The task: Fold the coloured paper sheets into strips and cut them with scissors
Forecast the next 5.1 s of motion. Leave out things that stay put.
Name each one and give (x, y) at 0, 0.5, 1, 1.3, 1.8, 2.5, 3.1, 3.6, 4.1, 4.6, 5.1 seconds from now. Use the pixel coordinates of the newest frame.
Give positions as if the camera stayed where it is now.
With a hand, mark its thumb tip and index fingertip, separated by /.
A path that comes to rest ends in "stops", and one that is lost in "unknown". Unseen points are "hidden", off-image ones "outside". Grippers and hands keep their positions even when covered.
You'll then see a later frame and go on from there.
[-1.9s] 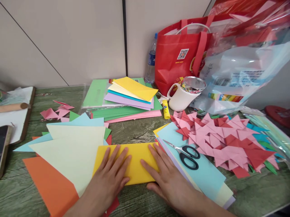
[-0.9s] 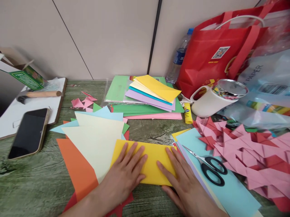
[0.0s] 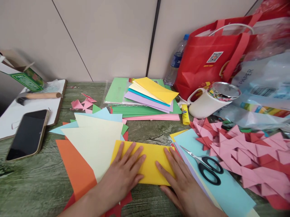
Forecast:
yellow paper sheet: (146, 163) (142, 165) (147, 164) (149, 172) (150, 175) (148, 177) (146, 176) (149, 172) (181, 139) (156, 155) (153, 158)
left hand: (143, 174)/(146, 157) (144, 173)/(145, 157) (145, 183)/(146, 160) (145, 182)/(146, 160) (144, 183)/(148, 161) (128, 180)/(136, 161) (112, 176)/(120, 151) (116, 172)/(116, 148) (79, 153)/(129, 136) (130, 162)/(132, 145) (119, 159)/(111, 166)
right hand: (162, 182)/(156, 165) (156, 174)/(155, 168) (146, 185)/(146, 183) (162, 191)/(159, 192) (185, 198)/(184, 202) (186, 201)/(187, 208) (192, 201)/(192, 207) (166, 195)/(154, 189) (200, 166)/(189, 154) (171, 154)/(170, 140) (192, 143)/(191, 135)

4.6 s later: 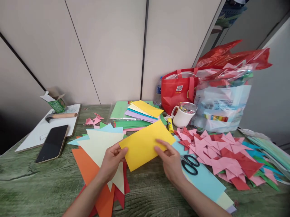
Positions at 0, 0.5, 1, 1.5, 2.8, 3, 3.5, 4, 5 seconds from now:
yellow paper sheet: (146, 145) (143, 145) (140, 144) (150, 108) (149, 110) stops
pale cream paper sheet: (104, 143) (104, 143) (104, 143) (104, 143) (108, 133) (130, 127) (135, 141) (133, 145) (142, 150)
left hand: (130, 148)/(132, 142) (124, 145)/(118, 153) (118, 139)/(117, 136) (100, 135)/(102, 131) (113, 148)/(112, 150) (117, 140)/(122, 142) (120, 142)/(119, 137) (122, 144)/(120, 141) (126, 146)/(127, 141)
right hand: (156, 146)/(157, 139) (168, 138)/(170, 134) (162, 140)/(165, 139) (161, 110)/(165, 111) (144, 137)/(140, 133) (154, 139)/(153, 134) (158, 146)/(156, 141) (151, 158)/(148, 149) (159, 155)/(149, 140)

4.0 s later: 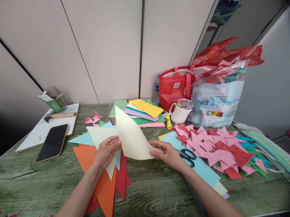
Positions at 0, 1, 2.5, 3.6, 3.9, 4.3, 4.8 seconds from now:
pale cream paper sheet: (133, 140) (141, 145) (137, 145) (142, 138) (142, 138) (140, 144) (140, 148)
left hand: (122, 141)/(119, 138) (126, 142)/(126, 138) (122, 145)/(121, 140) (113, 134)/(120, 129) (117, 148)/(125, 135) (123, 141)/(122, 139) (123, 140)/(120, 144)
right hand: (150, 152)/(146, 144) (157, 149)/(148, 136) (159, 156)/(155, 145) (159, 141)/(162, 137) (159, 141)/(162, 138) (155, 146)/(157, 136) (160, 142)/(158, 140)

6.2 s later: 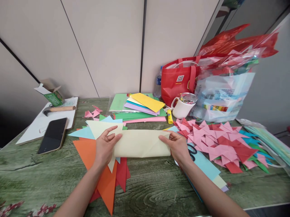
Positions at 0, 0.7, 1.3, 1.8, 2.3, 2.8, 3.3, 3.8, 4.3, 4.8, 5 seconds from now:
left hand: (123, 135)/(118, 127) (122, 134)/(114, 132) (119, 134)/(117, 131) (119, 134)/(112, 129) (120, 135)/(113, 130) (120, 135)/(113, 130) (121, 134)/(114, 131) (119, 133)/(113, 130) (120, 133)/(114, 128) stops
right hand: (160, 137)/(162, 132) (161, 135)/(163, 131) (161, 135)/(164, 131) (161, 136)/(163, 130) (161, 136)/(164, 130) (161, 135)/(164, 130) (161, 136)/(164, 130) (161, 136)/(163, 130) (165, 132)/(166, 126) (166, 132)/(166, 128) (166, 131)/(166, 129)

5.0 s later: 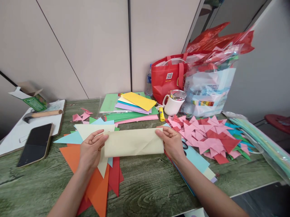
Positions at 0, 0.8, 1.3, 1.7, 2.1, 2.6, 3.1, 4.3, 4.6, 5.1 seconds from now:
pale cream paper sheet: (134, 142) (131, 154) (132, 154) (132, 155) (134, 154) (133, 155) (132, 156) (134, 157) stops
left hand: (109, 136)/(103, 130) (111, 146)/(111, 147) (110, 149)/(115, 149) (115, 150)/(118, 154) (126, 157)/(128, 146) (127, 166)/(129, 145) (128, 170)/(129, 145) (129, 170)/(129, 145) (128, 170)/(129, 145) (126, 172)/(129, 146)
right hand: (157, 131)/(157, 128) (151, 140)/(150, 141) (151, 140)/(147, 141) (143, 145)/(143, 142) (142, 144)/(140, 143) (138, 154)/(141, 148) (139, 158)/(140, 156) (144, 169)/(155, 171) (151, 167)/(163, 173) (151, 167)/(162, 172)

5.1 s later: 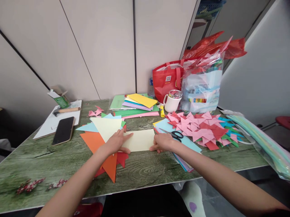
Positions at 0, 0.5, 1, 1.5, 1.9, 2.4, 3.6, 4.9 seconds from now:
pale cream paper sheet: (137, 141) (135, 141) (135, 141) (131, 136) (137, 88) (136, 100) (135, 96) (135, 96)
pale cream paper sheet: (106, 127) (106, 127) (106, 127) (106, 127) (106, 127) (106, 127) (131, 121) (133, 130)
left hand: (130, 153)/(133, 134) (117, 152)/(126, 140) (115, 150)/(125, 140) (105, 129)/(106, 124) (104, 130)/(104, 125) (106, 131)/(107, 126) (102, 121)/(106, 120) (120, 134)/(123, 129)
right hand: (150, 150)/(159, 153) (150, 150)/(160, 153) (155, 152)/(154, 146) (150, 140)/(146, 143) (154, 88)/(149, 85) (136, 112)/(132, 113) (132, 106)/(133, 108) (150, 129)/(147, 129)

